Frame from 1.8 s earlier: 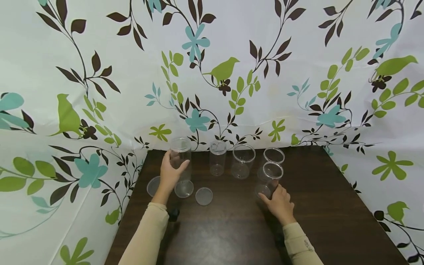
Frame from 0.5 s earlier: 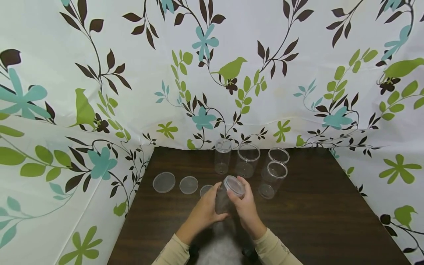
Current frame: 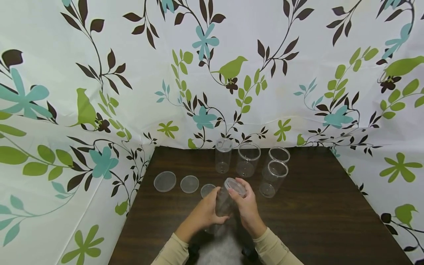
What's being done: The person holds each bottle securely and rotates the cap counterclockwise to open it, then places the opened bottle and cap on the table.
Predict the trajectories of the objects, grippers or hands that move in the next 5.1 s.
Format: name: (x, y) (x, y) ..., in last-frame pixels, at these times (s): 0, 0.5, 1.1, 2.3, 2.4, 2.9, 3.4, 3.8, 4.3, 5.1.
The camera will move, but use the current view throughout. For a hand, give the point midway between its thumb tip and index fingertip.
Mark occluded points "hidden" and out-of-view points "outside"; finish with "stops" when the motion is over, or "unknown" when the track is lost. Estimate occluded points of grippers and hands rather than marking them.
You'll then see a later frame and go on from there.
clear plastic jar: (223, 205) (220, 212) (216, 205) (218, 212) (217, 214) (218, 214) (214, 213) (213, 213) (214, 218) (207, 211)
round translucent lid: (235, 187) (231, 189) (227, 185) (227, 195) (227, 196) (226, 196) (224, 195) (221, 195) (223, 200) (213, 191)
left hand: (224, 206) (224, 212) (219, 205) (217, 215) (217, 215) (217, 216) (216, 215) (215, 215) (217, 222) (209, 214)
right hand: (231, 186) (228, 190) (230, 189) (228, 200) (228, 200) (228, 202) (227, 199) (223, 199) (218, 203) (222, 200)

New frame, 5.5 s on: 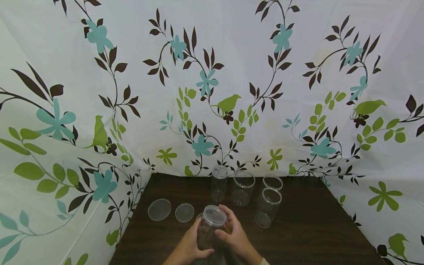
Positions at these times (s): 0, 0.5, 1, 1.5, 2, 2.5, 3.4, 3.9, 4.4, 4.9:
clear plastic jar: (208, 235) (210, 239) (201, 230) (209, 237) (209, 237) (199, 229) (206, 235) (200, 230) (203, 232) (205, 235)
round translucent lid: (215, 215) (218, 220) (208, 209) (217, 217) (217, 217) (204, 207) (214, 215) (206, 208) (209, 212) (212, 214)
left hand: (209, 237) (212, 241) (203, 233) (209, 238) (210, 239) (199, 231) (206, 238) (199, 231) (203, 233) (205, 235)

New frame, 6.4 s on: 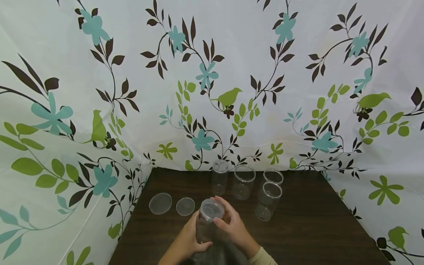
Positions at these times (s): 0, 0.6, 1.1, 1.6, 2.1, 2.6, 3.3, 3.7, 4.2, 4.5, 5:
clear plastic jar: (206, 229) (204, 229) (199, 227) (204, 237) (201, 231) (199, 227) (204, 238) (204, 240) (196, 226) (197, 226) (200, 230)
round translucent lid: (212, 209) (210, 208) (205, 206) (209, 216) (206, 210) (204, 206) (208, 217) (210, 220) (200, 204) (201, 204) (206, 209)
left hand: (207, 229) (205, 230) (199, 228) (204, 237) (202, 232) (199, 227) (204, 239) (204, 242) (197, 228) (197, 228) (200, 230)

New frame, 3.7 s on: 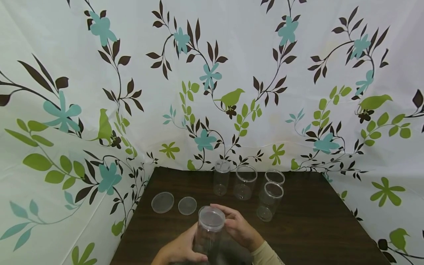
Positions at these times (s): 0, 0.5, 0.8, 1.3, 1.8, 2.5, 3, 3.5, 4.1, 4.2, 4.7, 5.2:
clear plastic jar: (207, 238) (199, 224) (200, 225) (202, 228) (206, 237) (199, 225) (202, 226) (205, 231) (199, 223) (199, 223) (201, 225) (204, 228)
round translucent lid: (212, 218) (203, 203) (204, 203) (208, 207) (211, 216) (202, 203) (207, 205) (210, 210) (204, 203) (204, 203) (205, 204) (209, 207)
left hand: (206, 240) (200, 226) (200, 226) (203, 228) (207, 238) (199, 226) (203, 227) (206, 231) (200, 225) (200, 224) (202, 227) (205, 229)
right hand: (214, 216) (215, 211) (214, 213) (212, 213) (212, 216) (216, 208) (211, 211) (210, 211) (213, 208) (212, 209) (212, 206) (214, 203)

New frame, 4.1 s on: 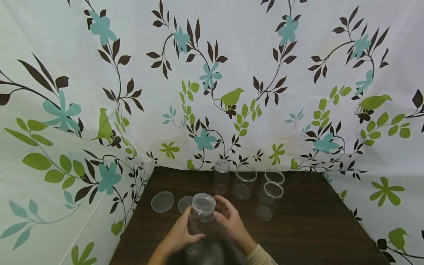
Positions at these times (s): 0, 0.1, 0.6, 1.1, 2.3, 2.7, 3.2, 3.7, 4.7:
clear plastic jar: (199, 223) (199, 223) (201, 225) (204, 227) (202, 225) (202, 226) (203, 226) (200, 225) (186, 191)
round translucent lid: (203, 202) (203, 202) (205, 204) (209, 207) (205, 204) (207, 205) (209, 205) (224, 192) (228, 207)
left hand: (199, 224) (199, 224) (202, 227) (205, 229) (203, 229) (203, 228) (204, 227) (199, 226) (184, 193)
right hand: (212, 208) (212, 208) (211, 206) (214, 203) (212, 203) (214, 204) (213, 207) (228, 194) (227, 209)

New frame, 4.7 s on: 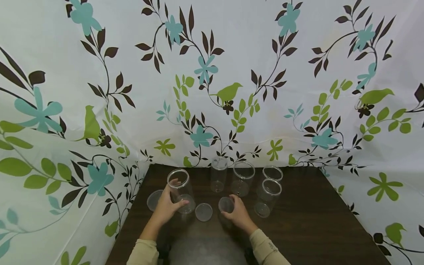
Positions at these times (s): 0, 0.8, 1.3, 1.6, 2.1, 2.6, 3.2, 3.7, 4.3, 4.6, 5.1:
clear plastic jar: (182, 191) (186, 173) stops
clear plastic jar: (219, 177) (219, 177) (219, 177) (219, 177) (219, 177) (219, 177) (218, 175) (218, 176) (209, 183) (212, 199) (208, 208)
round translucent lid: (219, 163) (219, 163) (219, 163) (219, 163) (219, 163) (219, 163) (220, 162) (220, 161) (214, 170) (220, 185) (218, 194)
left hand: (180, 193) (183, 174) (183, 177) (179, 175) (191, 171) (209, 178) (213, 173) (215, 172) (206, 183) (210, 201) (206, 212)
right hand: (224, 208) (226, 214) (226, 215) (226, 216) (226, 215) (228, 215) (228, 216) (228, 215) (227, 197) (219, 188) (214, 194)

